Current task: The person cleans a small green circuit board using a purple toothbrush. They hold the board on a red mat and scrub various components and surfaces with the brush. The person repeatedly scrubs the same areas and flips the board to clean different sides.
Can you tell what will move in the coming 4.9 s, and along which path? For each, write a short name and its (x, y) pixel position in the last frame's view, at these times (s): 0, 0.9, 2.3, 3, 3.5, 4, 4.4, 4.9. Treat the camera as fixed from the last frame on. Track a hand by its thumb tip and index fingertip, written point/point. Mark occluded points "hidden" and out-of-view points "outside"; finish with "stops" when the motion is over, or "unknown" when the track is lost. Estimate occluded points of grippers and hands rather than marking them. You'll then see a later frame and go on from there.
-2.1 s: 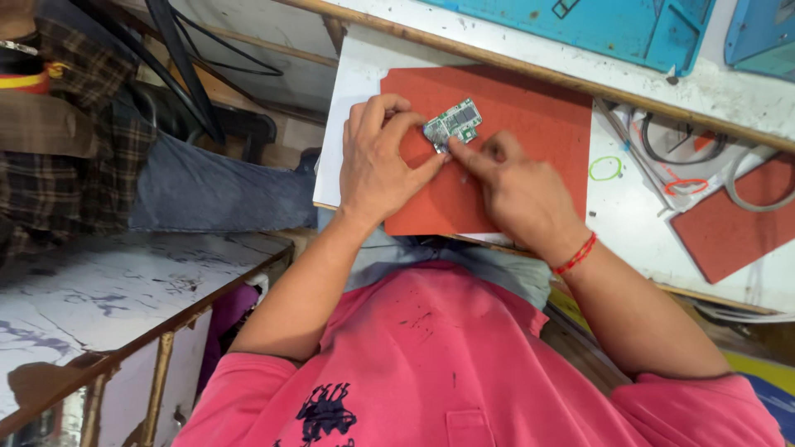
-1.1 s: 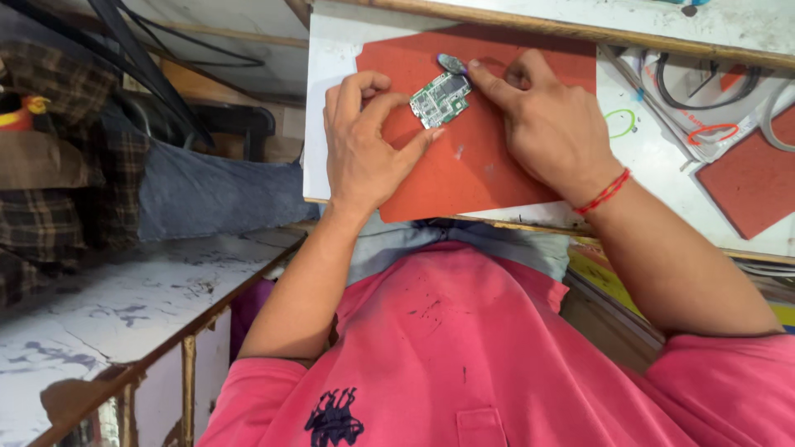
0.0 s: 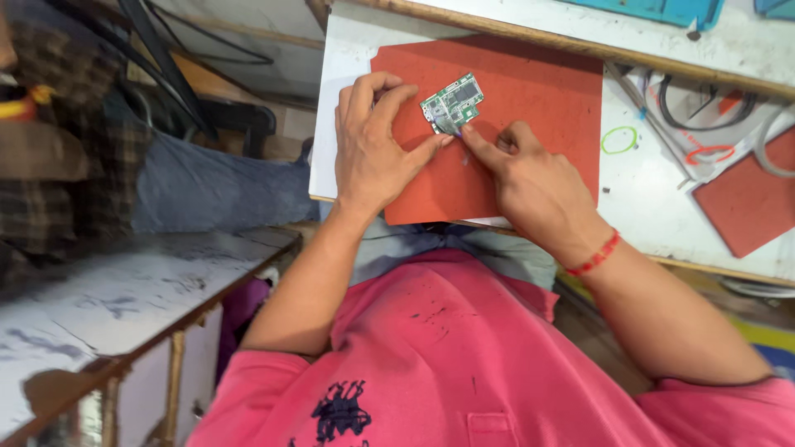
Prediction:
purple toothbrush: (458, 130) (458, 114) (472, 99) (468, 95) (458, 110) (458, 122) (476, 110) (461, 123)
left hand: (443, 141)/(415, 92) (443, 138)/(424, 100) (443, 135)/(422, 99) (444, 135)/(427, 103) (446, 137)/(425, 92) (450, 142)/(423, 95) (451, 145)/(423, 102) (451, 143)/(430, 103)
right hand: (499, 164)/(464, 126) (500, 154)/(465, 116) (503, 140)/(477, 102) (504, 131)/(476, 92) (492, 146)/(459, 110) (484, 160)/(464, 123) (504, 145)/(480, 111) (497, 160)/(467, 127)

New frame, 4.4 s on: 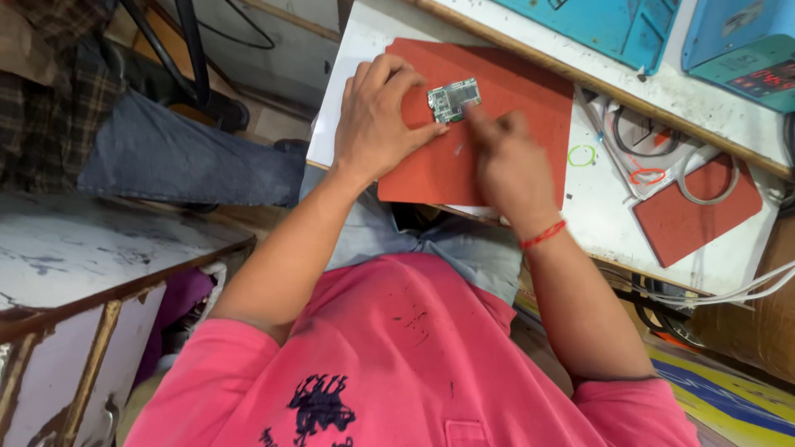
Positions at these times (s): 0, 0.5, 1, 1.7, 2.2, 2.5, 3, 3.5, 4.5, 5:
small green circuit board: (453, 101) (461, 96) (465, 96) (474, 100) (470, 106) (472, 99) (465, 99) (441, 90) (435, 93) (441, 73)
purple toothbrush: (465, 107) (450, 116) (458, 109) (438, 117) (455, 96) (448, 112) (461, 118) (456, 123) (457, 110) (460, 106)
left hand: (439, 133)/(421, 88) (440, 131)/(427, 90) (439, 134)/(424, 99) (436, 139)/(421, 85) (436, 139)/(422, 99) (434, 139)/(419, 93) (434, 147)/(416, 119) (432, 136)/(415, 100) (433, 137)/(422, 98) (438, 136)/(428, 102)
right hand: (485, 142)/(468, 108) (477, 155)/(454, 120) (492, 147)/(463, 113) (487, 155)/(451, 123) (492, 121)/(462, 94) (487, 138)/(448, 112) (488, 162)/(468, 117) (470, 161)/(457, 124) (486, 148)/(459, 110) (490, 143)/(465, 106)

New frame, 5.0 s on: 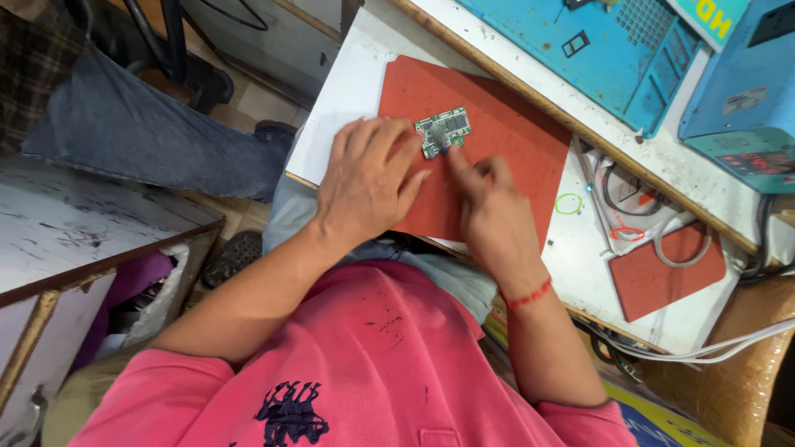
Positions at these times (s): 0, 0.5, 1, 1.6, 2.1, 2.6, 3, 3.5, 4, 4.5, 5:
small green circuit board: (442, 132) (437, 132) (442, 139) (438, 151) (437, 152) (446, 154) (435, 164) (435, 164) (435, 164) (431, 146) (436, 141)
purple toothbrush: (448, 147) (449, 156) (450, 156) (476, 140) (474, 159) (462, 147) (469, 150) (416, 225) (392, 210) (406, 168) (406, 127)
left hand: (422, 176)/(417, 140) (422, 181)/(419, 157) (433, 179)/(418, 131) (433, 174)/(427, 133) (426, 173)/(423, 132) (426, 171)/(425, 127) (437, 180)/(430, 149) (402, 231)/(406, 258) (370, 239)/(388, 196) (389, 201)/(394, 165) (376, 179)/(396, 128)
right hand: (473, 190)/(453, 148) (470, 193)/(451, 154) (474, 193)/(454, 158) (488, 180)/(482, 142) (491, 196)/(479, 156) (486, 190)/(465, 149) (476, 199)/(477, 162) (424, 232)/(421, 204) (456, 195)/(434, 154) (427, 167)/(448, 125) (427, 164)/(450, 122)

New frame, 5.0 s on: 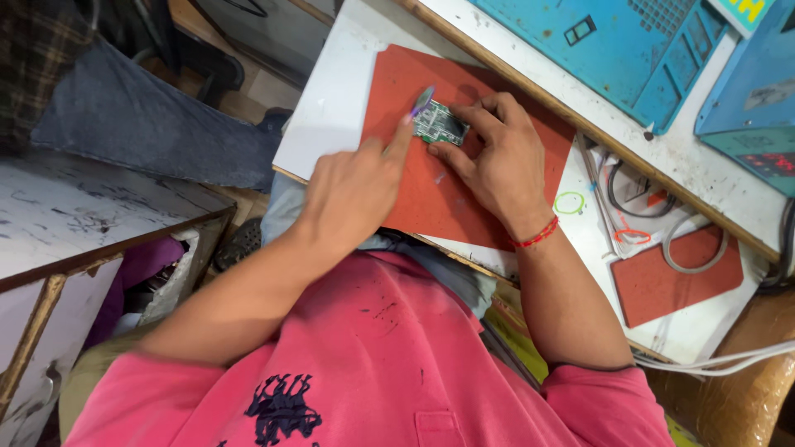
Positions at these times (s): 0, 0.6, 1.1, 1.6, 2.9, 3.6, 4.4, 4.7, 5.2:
small green circuit board: (440, 124) (432, 123) (425, 126) (425, 111) (429, 119) stops
purple toothbrush: (412, 115) (435, 144) (422, 128) (421, 123) (414, 143) (402, 150) (395, 145) (399, 148) (411, 157)
left hand: (382, 167)/(402, 116) (397, 206)/(423, 147) (407, 179)/(419, 123) (393, 170)/(410, 125) (382, 180)/(406, 136) (367, 195)/(388, 146) (361, 195)/(380, 143) (366, 187)/(385, 141) (374, 205)/(397, 158)
right hand: (433, 154)/(456, 111) (447, 146)/(462, 111) (439, 146)/(461, 112) (434, 128)/(460, 98) (460, 132)/(457, 105) (458, 141)/(454, 112) stops

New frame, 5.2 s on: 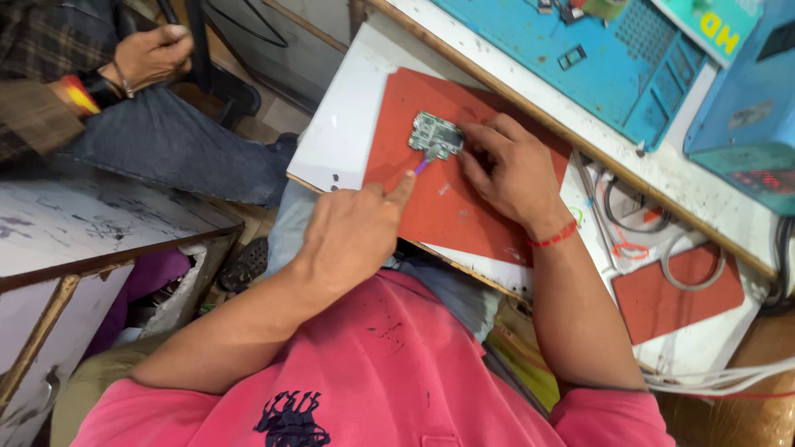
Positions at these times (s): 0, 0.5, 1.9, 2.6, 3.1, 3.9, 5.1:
purple toothbrush: (419, 169) (417, 165) (408, 166) (406, 162) (407, 143) (409, 150) (412, 133)
left hand: (383, 213)/(406, 170) (389, 212)/(406, 165) (373, 213)/(395, 169) (373, 208)/(392, 163) (373, 187)/(395, 146) (370, 197)/(395, 153) (379, 178)/(397, 137)
right hand: (465, 156)/(461, 128) (648, 99)/(691, 55) (447, 162)/(450, 133) stops

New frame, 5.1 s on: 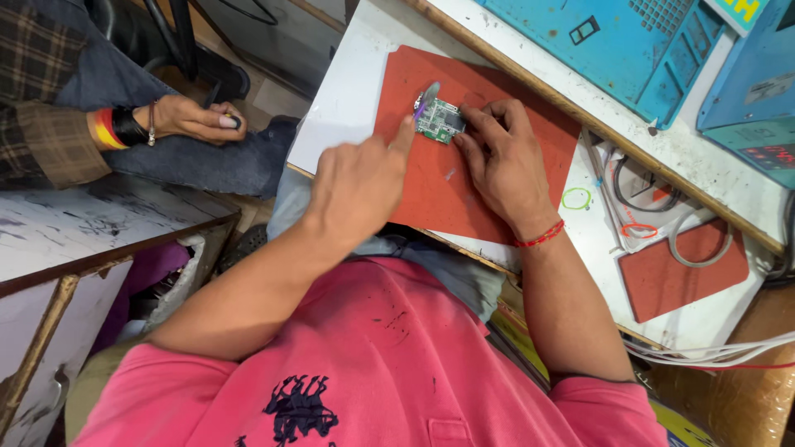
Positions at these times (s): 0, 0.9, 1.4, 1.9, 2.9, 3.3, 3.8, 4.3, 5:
small green circuit board: (440, 120) (441, 116) (446, 119) (438, 120) (432, 127) (427, 139) (453, 121) (432, 128) (432, 128)
purple toothbrush: (417, 114) (400, 151) (417, 113) (412, 143) (415, 133) (417, 154) (432, 174) (412, 169) (431, 190)
left hand: (385, 163)/(402, 118) (370, 201)/(387, 158) (393, 157)/(407, 121) (374, 195)/(398, 144) (388, 183)/(401, 131) (395, 198)/(404, 155) (403, 211)/(419, 173) (396, 183)/(408, 154) (408, 156)/(414, 148)
right hand: (458, 139)/(463, 111) (460, 139)/(465, 108) (461, 140)/(466, 111) (460, 136)/(462, 107) (466, 145)/(470, 116) (460, 147)/(463, 118) (478, 134)/(482, 107) (406, 222)/(405, 199) (449, 231)/(439, 193)

